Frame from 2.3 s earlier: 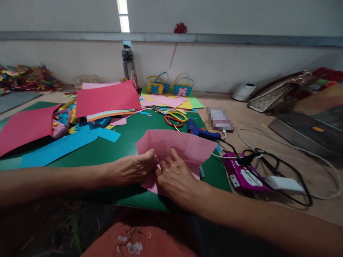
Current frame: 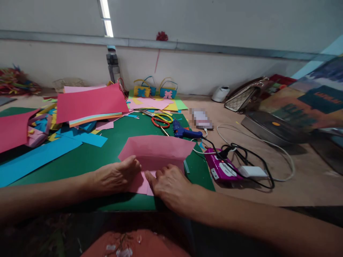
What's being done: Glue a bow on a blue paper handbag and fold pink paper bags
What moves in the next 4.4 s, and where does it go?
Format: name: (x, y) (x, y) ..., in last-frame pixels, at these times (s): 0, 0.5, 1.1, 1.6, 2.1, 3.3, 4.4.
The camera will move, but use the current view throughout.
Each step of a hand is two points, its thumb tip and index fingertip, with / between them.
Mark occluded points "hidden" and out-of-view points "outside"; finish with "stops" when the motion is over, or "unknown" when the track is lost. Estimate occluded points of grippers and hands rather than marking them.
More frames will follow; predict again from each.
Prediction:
pink folded paper bag sheet: (155, 159) (153, 156) (151, 136) (145, 136) (139, 137) (136, 142) (133, 131)
left hand: (126, 172)/(133, 169) (131, 160)/(130, 162) (139, 145)/(137, 150) (137, 147)/(134, 151) (132, 147)/(120, 145) (128, 164)/(132, 156) (137, 123)/(145, 124)
right hand: (161, 185)/(151, 179) (170, 174)/(155, 161) (169, 155)/(157, 151) (146, 133)/(152, 137) (132, 121)/(140, 126) (128, 122)/(134, 128) (151, 138)/(141, 133)

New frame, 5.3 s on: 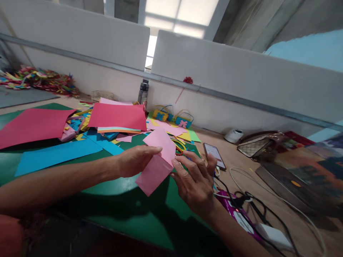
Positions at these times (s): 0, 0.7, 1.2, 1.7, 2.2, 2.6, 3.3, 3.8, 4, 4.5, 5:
pink folded paper bag sheet: (158, 158) (162, 160) (162, 160) (160, 161) (159, 160) (165, 155) (175, 166) (169, 175) (170, 172) (171, 173) (171, 176)
left hand: (165, 147)/(171, 157) (169, 151)/(166, 163) (169, 151)/(163, 166) (168, 153)/(163, 167) (167, 154)/(162, 166) (168, 153)/(158, 162) (151, 171)/(151, 172) (143, 177)/(144, 180) (142, 177)/(146, 180) (137, 183)/(143, 188) (128, 189)/(140, 183)
right hand: (174, 168)/(170, 163) (175, 170)/(172, 165) (171, 175)/(169, 168) (168, 175)/(166, 166) (168, 174)/(167, 164) (181, 175)/(175, 165) unknown

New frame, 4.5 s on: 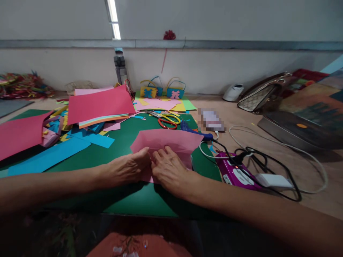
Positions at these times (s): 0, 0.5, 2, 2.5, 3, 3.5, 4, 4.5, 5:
left hand: (134, 166)/(142, 169) (125, 174)/(138, 165) (132, 170)/(131, 174) (133, 171)/(133, 174) (133, 170)/(133, 173) (133, 170)/(131, 173) (132, 171)/(130, 174) (131, 172)/(133, 174) (134, 175)/(139, 174)
right hand: (158, 169)/(154, 165) (159, 171)/(155, 171) (153, 166)/(155, 169) (151, 167)/(154, 170) (155, 169)/(156, 169) (171, 178)/(157, 168) (163, 171)/(156, 168) (152, 167)/(151, 167) (154, 167)/(154, 166)

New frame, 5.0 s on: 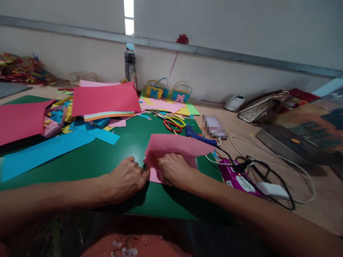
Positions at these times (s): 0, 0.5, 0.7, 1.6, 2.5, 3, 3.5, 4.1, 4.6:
pink folded paper bag sheet: (174, 153) (174, 154) (174, 153) (173, 157) (175, 155) (174, 158) (175, 156) (170, 159) (161, 153)
left hand: (139, 175)/(144, 174) (139, 175)/(144, 173) (137, 173)/(148, 169) (138, 173)/(140, 176) (137, 171)/(139, 174) (138, 171)/(142, 169) (157, 196)/(160, 174) (148, 177)/(148, 171) (139, 161)/(139, 163)
right hand: (159, 168)/(158, 168) (162, 175)/(148, 167) (161, 174)/(151, 170) (153, 171)/(155, 165) (163, 169)/(161, 170) (177, 184)/(161, 172) (174, 190)/(162, 173) (199, 161)/(204, 154) (185, 151)/(182, 146)

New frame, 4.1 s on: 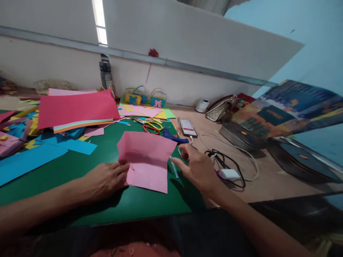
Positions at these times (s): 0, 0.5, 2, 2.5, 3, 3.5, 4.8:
pink folded paper bag sheet: (148, 159) (139, 155) (136, 161) (130, 166) (129, 157) (130, 158) (134, 156)
left hand: (128, 180)/(128, 175) (118, 166)/(119, 168) (114, 188)/(121, 185) (104, 187)/(113, 186) (108, 177)/(108, 183) (109, 169)/(101, 178) (131, 192)/(135, 172)
right hand: (172, 157)/(176, 150) (160, 150)/(157, 146) (154, 176)/(147, 176) unknown

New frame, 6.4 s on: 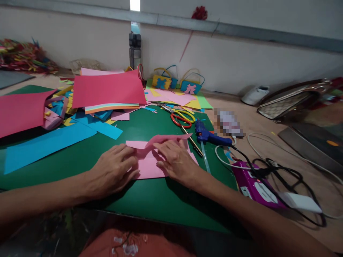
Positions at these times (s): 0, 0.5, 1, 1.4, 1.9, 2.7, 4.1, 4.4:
pink folded paper bag sheet: (155, 157) (155, 158) (157, 163) (160, 152) (163, 150) (161, 150) (163, 151) (165, 149)
left hand: (138, 168)/(136, 166) (140, 173)/(141, 164) (144, 175)/(144, 167) (145, 168)/(152, 153) (151, 167)/(155, 154) (152, 169)/(155, 160) (151, 174)/(148, 170) (150, 174)/(150, 169)
right hand: (158, 161)/(152, 147) (156, 167)/(150, 152) (161, 178)/(165, 174) (162, 161)/(165, 162) (175, 160)/(177, 163) (170, 163)/(159, 145) (161, 160)/(160, 162) (161, 160)/(160, 168)

